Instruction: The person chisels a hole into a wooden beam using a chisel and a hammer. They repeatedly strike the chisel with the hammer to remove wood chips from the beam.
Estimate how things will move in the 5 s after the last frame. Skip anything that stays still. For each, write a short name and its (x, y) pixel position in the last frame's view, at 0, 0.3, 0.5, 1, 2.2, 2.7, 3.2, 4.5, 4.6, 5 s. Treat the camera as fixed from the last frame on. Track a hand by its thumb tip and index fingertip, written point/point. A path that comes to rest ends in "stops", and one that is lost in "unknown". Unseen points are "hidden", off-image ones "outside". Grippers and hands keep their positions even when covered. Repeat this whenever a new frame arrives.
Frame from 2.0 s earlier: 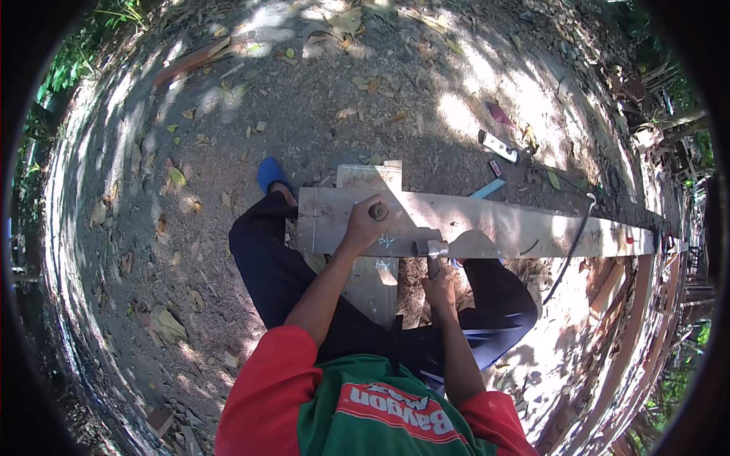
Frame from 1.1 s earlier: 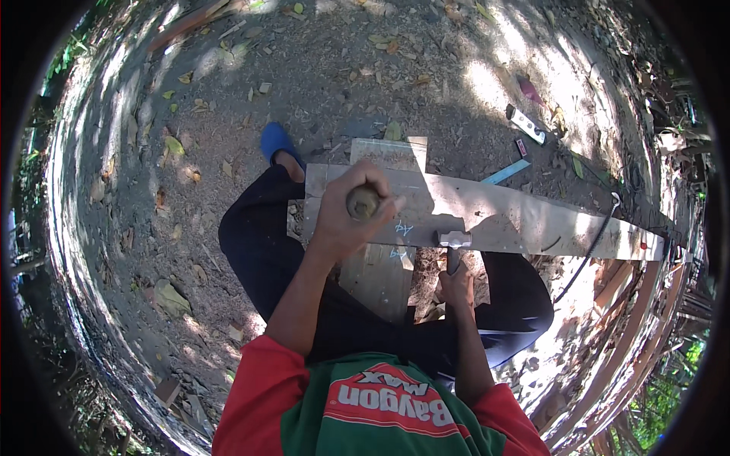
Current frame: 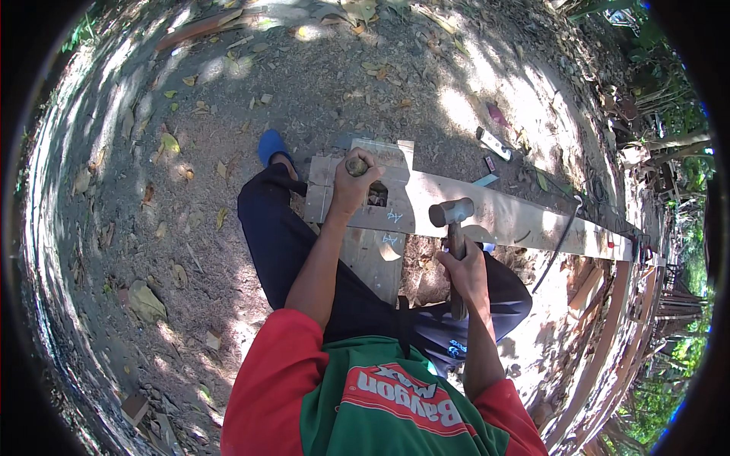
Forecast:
wood chisel with yellowish handle: (358, 168) (363, 169) (367, 171) (379, 176) hidden (399, 175) (390, 184) (403, 174) (428, 217) (414, 206)
small sledgehammer with wooden handle: (455, 236) (454, 228) (450, 215) (423, 165) (411, 175) (512, 164) (442, 240) (441, 249) (444, 250) (455, 255)
left hand: (381, 171)/(370, 169) (385, 171)/(374, 170) (391, 174)/(379, 173) (402, 171)/(398, 163) (405, 178)/(401, 171) (409, 188)/(406, 174) (409, 193)/(395, 192) (423, 176)/(410, 168) (455, 221)/(447, 209) (445, 222)/(440, 207)
right hand: (440, 255)/(449, 252) (439, 248)/(450, 242) (438, 234)/(449, 225) (430, 198)/(439, 184) (409, 208)/(417, 200) (481, 166)/(483, 163) (432, 253)/(438, 255) (433, 267)/(443, 262) (430, 268)/(443, 257) (444, 263)/(450, 263)

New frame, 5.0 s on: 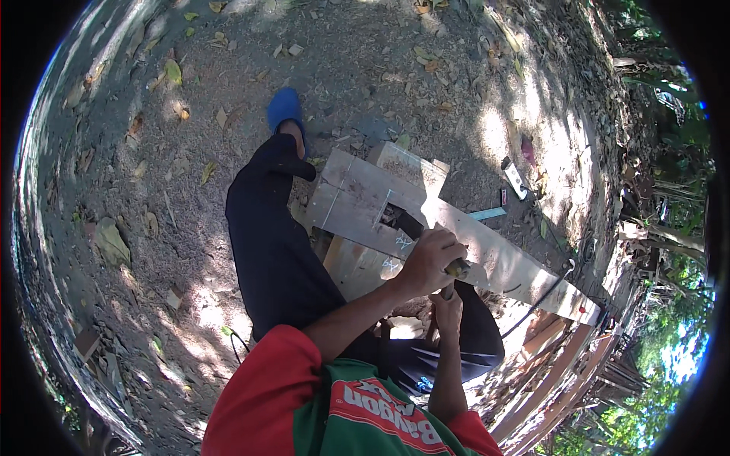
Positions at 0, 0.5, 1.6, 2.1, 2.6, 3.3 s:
wood chisel with yellowish handle: (431, 244) (428, 246) (427, 235) (429, 232) (422, 224) (426, 222)
small sledgehammer with wooden handle: (447, 290) (495, 294) (560, 318) (560, 350) (472, 261) (471, 248)
left hand: (457, 272)/(460, 258) (460, 269)/(455, 260) (460, 255)/(452, 243) (464, 253)/(455, 238) (451, 238)/(444, 220) (465, 239)/(461, 223)
right hand: (434, 294)/(439, 296) (471, 292)/(479, 297) (534, 307)/(543, 309) (521, 330)/(538, 328) (464, 289)/(469, 285) (454, 267)/(463, 265)

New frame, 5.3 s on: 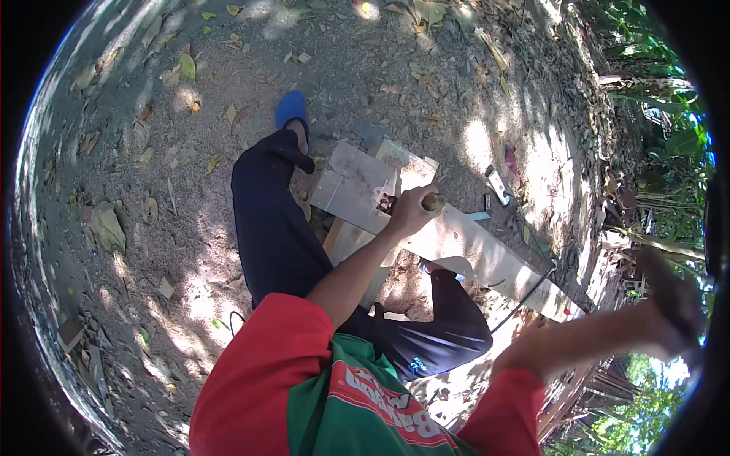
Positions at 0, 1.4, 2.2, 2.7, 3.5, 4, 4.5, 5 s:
wood chisel with yellowish handle: (427, 203) (425, 225) (421, 233) (419, 215) (420, 207) (403, 204) (403, 203) (409, 193)
small sledgehammer with wooden handle: (673, 302) (425, 268) (434, 281) (530, 283) (633, 345) (454, 250) (427, 258) (428, 256)
left hand: (441, 210)/(435, 199) (438, 230)/(428, 223) (434, 255)/(438, 239) (438, 230)/(435, 217) (437, 218)/(431, 207) (421, 216)/(412, 209) (420, 210)/(411, 207) (427, 204)/(417, 201)
right hand: (689, 296)/(683, 287) (414, 283)/(421, 281) (422, 280)/(425, 281) (508, 275)/(512, 280) (652, 343)/(631, 348) (440, 261)/(441, 269) (414, 270)/(420, 271) (414, 272)/(423, 268)

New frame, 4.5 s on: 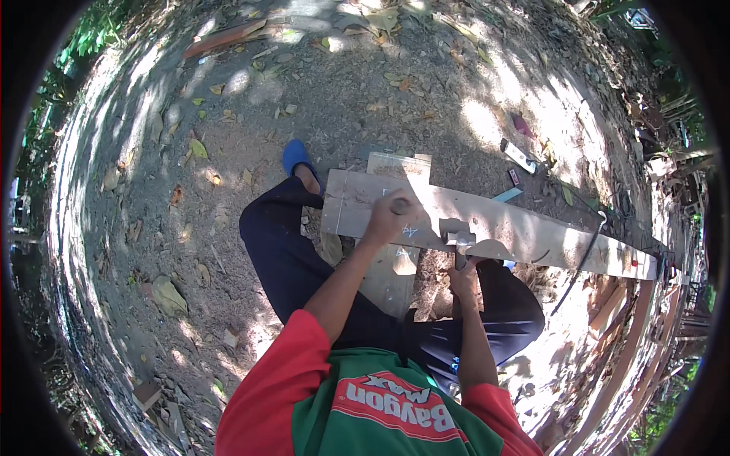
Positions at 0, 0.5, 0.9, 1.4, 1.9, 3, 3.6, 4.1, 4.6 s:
wood chisel with yellowish handle: (399, 206) (400, 196) (427, 205) (362, 187) (389, 192) (380, 189) (399, 183) (415, 186) (426, 191)
small sledgehammer with wooden handle: (461, 253) (464, 251) (462, 253) (462, 250) (549, 173) (652, 191) (479, 113) (437, 186) hidden
left hand: (418, 207)/(409, 207) (420, 199)/(411, 200) (445, 212)/(434, 205) (380, 183)/(371, 182) (412, 198)/(401, 197) (399, 193)/(391, 192) (419, 195)/(409, 187) (430, 201)/(423, 193) (435, 202)/(426, 196)
right hand: (450, 269)/(458, 268) (453, 271)/(463, 264) (454, 268)/(458, 272) (458, 266)/(460, 267) (512, 177)/(525, 172) (570, 182)/(596, 164) (462, 162)/(475, 150) (444, 197)/(449, 191) unknown

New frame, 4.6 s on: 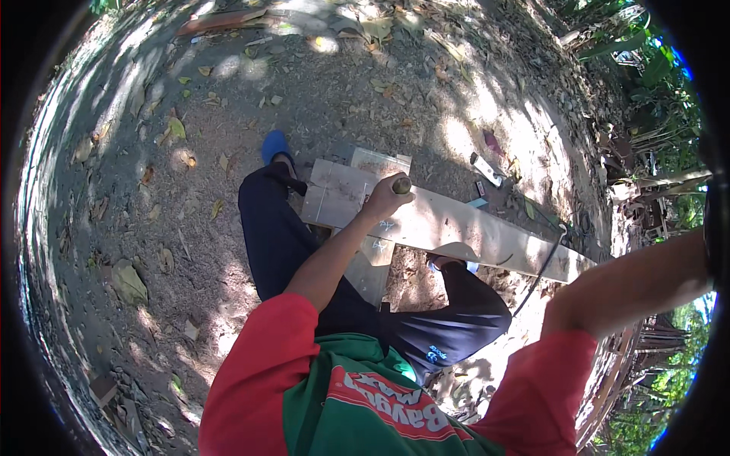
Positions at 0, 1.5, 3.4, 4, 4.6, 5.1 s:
wood chisel with yellowish handle: (400, 187) (387, 204) (388, 181) (359, 187) (357, 137) (388, 173)
small sledgehammer with wooden handle: hidden (625, 237) (643, 179) (437, 246) (424, 260) (423, 261)
left hand: (408, 198)/(400, 192) (402, 207)/(396, 202) (406, 187)/(395, 182) (378, 187)/(371, 188) (366, 114)/(356, 113) (407, 178)/(395, 176)

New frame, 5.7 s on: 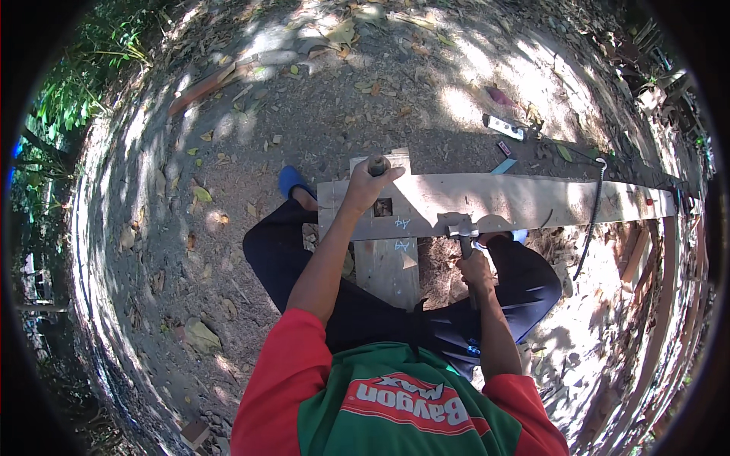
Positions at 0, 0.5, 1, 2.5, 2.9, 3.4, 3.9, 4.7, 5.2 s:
wood chisel with yellowish handle: (378, 169) (376, 180) (382, 194) (382, 191) (387, 193) (372, 187) (413, 209) (325, 198) (430, 189)
small sledgehammer with wooden handle: (465, 245) (539, 181) (397, 200) hidden (436, 222) (473, 211) (476, 212) (474, 213) (468, 199)
left hand: (401, 171)/(386, 176) (395, 188)/(382, 189) (406, 200)/(399, 195) (400, 197)/(391, 196) (406, 194)/(403, 183) (399, 197)/(390, 196) (430, 214)/(421, 208) (308, 180)/(308, 184) (384, 188)/(368, 165)
right hand: (460, 261)/(468, 266) (522, 190)/(528, 189) (411, 229)/(417, 218) unknown

